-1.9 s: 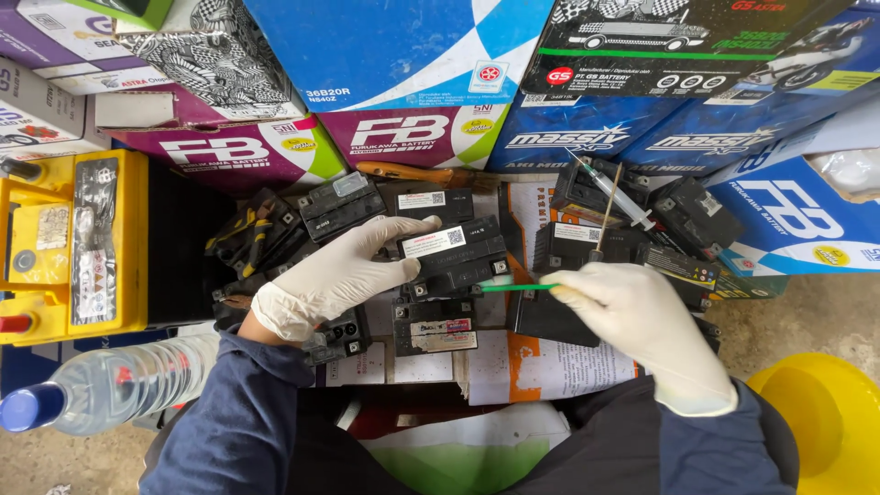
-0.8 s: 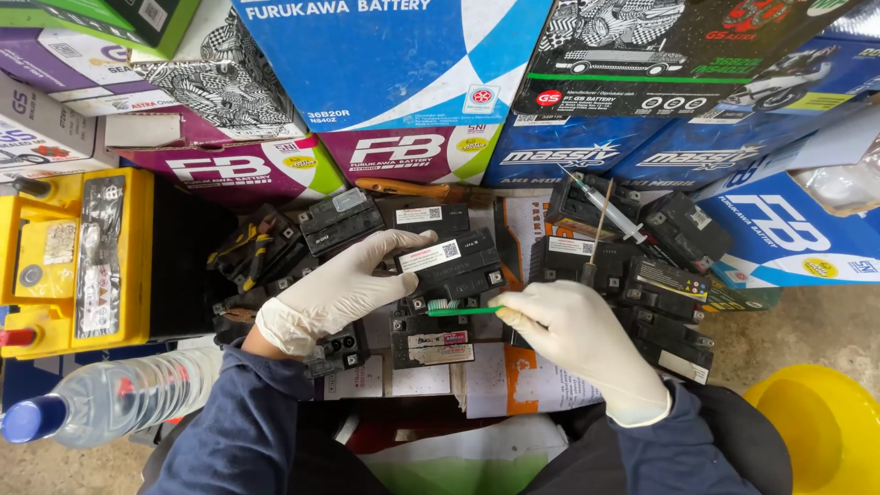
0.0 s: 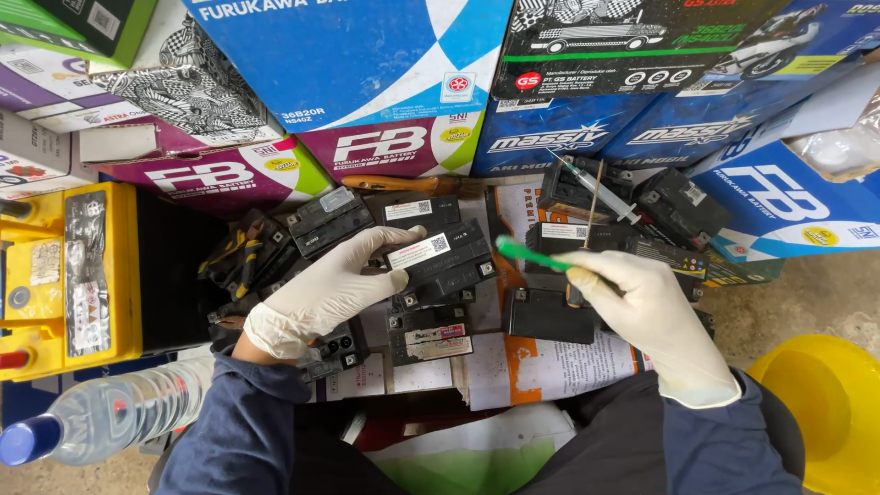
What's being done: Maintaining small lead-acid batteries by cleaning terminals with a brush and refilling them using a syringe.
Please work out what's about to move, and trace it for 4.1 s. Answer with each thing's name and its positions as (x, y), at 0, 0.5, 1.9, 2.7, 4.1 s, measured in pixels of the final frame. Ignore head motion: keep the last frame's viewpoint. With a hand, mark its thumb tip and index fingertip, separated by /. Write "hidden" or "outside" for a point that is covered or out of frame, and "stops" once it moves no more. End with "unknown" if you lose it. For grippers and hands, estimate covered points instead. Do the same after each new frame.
green toothbrush: (550, 261) (509, 254) (539, 248) (528, 291) (448, 304)
left hand: (414, 278)/(420, 243) (412, 278)/(447, 228) (447, 302)/(453, 257) (449, 302)/(455, 254) (420, 311)/(446, 257)
right hand: (571, 275)/(559, 256) (532, 281)/(518, 256) (567, 286)/(547, 248) (542, 328)/(538, 282) (477, 335)/(457, 311)

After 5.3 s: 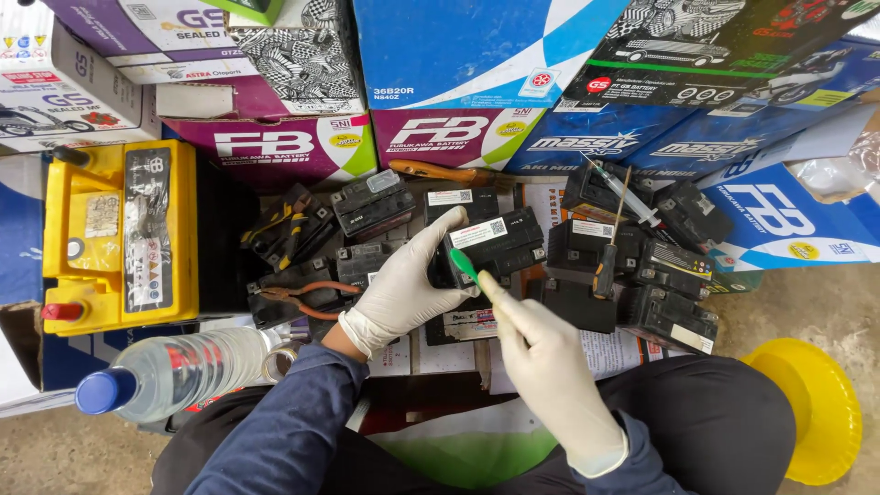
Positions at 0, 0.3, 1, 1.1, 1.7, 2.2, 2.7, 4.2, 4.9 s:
green toothbrush: (474, 275) (476, 274) (500, 234) (470, 253) (493, 242) (496, 247) (520, 228) (542, 244) (497, 282)
left hand: (470, 292)/(463, 212) (463, 292)/(465, 217) (473, 292)/(468, 216) (471, 292)/(467, 216) (471, 251)/(474, 217) (470, 252)/(479, 220) (472, 255)/(481, 219) (467, 248)/(476, 213) (465, 249)/(476, 215)
right hand: (497, 318)/(484, 275) (497, 312)/(484, 271) (523, 269)/(506, 235) (496, 289)/(477, 254) (515, 282)/(501, 243) (519, 290)/(505, 249) (539, 274)/(529, 230) (561, 291)/(551, 248) (516, 326)/(509, 288)

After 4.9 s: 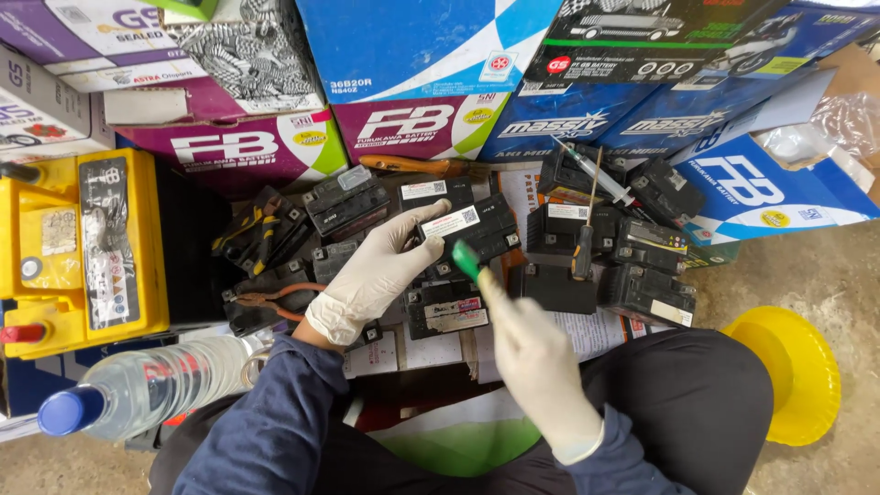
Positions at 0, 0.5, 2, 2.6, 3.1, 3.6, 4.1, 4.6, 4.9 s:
green toothbrush: (476, 271) (488, 279) (455, 296) (460, 306) (503, 280) (544, 208) (527, 187) (529, 188) (523, 193)
left hand: (441, 240)/(450, 205) (441, 236)/(449, 204) (440, 243)/(455, 207) (443, 245)/(456, 205) (449, 247)/(458, 208) (453, 247)/(481, 203) (476, 296)/(484, 235) (471, 276)/(475, 235) (465, 263)/(467, 221)
right hand: (498, 313)/(487, 276) (531, 313)/(502, 283) (485, 322)/(467, 295) (492, 338)/(472, 307) (539, 285)/(521, 277) (512, 270)/(539, 186) (515, 206)/(494, 180) (511, 209)/(491, 181) (504, 205)/(487, 194)

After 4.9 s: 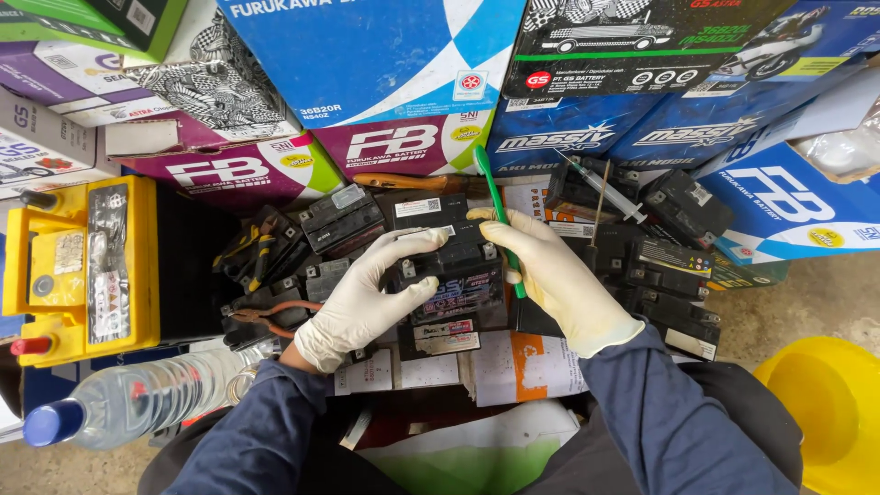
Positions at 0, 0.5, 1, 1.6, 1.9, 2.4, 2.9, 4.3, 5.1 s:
green toothbrush: (499, 213) (498, 206) (521, 200) (439, 264) (445, 273) (449, 254) (426, 306) (494, 276) (455, 257)
small black GS battery with white QR label: (450, 271) (448, 268) (446, 262) (441, 261) stops
left hand: (440, 284)/(442, 241) (448, 333)/(423, 218) (431, 308)/(423, 220) (432, 306)/(414, 229) (434, 306)/(415, 227) (435, 307)/(414, 229) (428, 303)/(414, 225) (436, 308)/(412, 227) (434, 307)/(414, 228)
right hand: (476, 225)/(465, 213) (466, 219)/(462, 214) (520, 217)/(509, 207) (472, 306)/(446, 264) (474, 315)/(453, 269) (476, 294)/(455, 254) (460, 351)/(432, 306) (517, 318)/(501, 280) (480, 308)/(461, 258)

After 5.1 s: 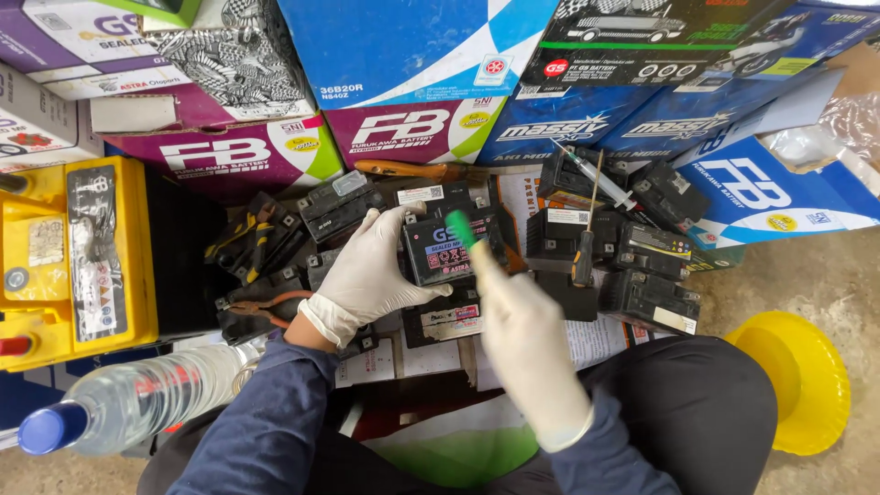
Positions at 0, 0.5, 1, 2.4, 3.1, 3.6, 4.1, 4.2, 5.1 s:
green toothbrush: (470, 243) (461, 259) (485, 261) (514, 250) (520, 274) (464, 269) (432, 266) (422, 244) (480, 253)
right hand: (494, 293)/(478, 244) (488, 304)/(469, 260) (500, 308)/(492, 262) (535, 289)/(521, 251) (543, 315)/(529, 278) (486, 312)/(472, 268) (460, 310)/(440, 266) (448, 288)/(431, 246) (501, 298)/(486, 256)

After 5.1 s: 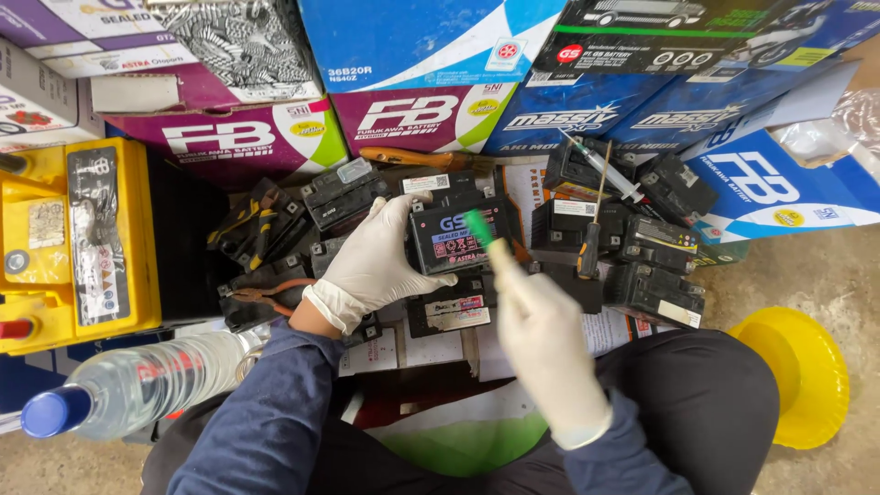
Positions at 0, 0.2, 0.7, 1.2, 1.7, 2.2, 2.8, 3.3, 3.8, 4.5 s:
green toothbrush: (488, 242) (472, 253) (494, 228) (441, 255) (456, 271) (547, 260) (522, 209) (508, 196) (513, 198) (556, 262)
small black GS battery with white QR label: (461, 230) (460, 229) (460, 231) (463, 227) (462, 231) (462, 231) (485, 250) (468, 235) (468, 234) (475, 238)
left hand: (458, 285)/(433, 197) (455, 287)/(432, 198) (454, 285)/(431, 206) (445, 278)/(432, 200) (453, 286)/(433, 201) (457, 288)/(432, 198) (456, 288)/(466, 201) (404, 282)/(444, 206) (439, 274)/(452, 218) (417, 261)/(403, 191)
right hand: (509, 288)/(494, 245) (499, 298)/(481, 258) (511, 270)/(502, 227) (466, 302)/(447, 255) (486, 313)/(462, 278) (562, 299)/(555, 266) (493, 271)/(521, 187) (474, 270)/(488, 189) (475, 271)/(489, 191) (564, 292)/(571, 256)

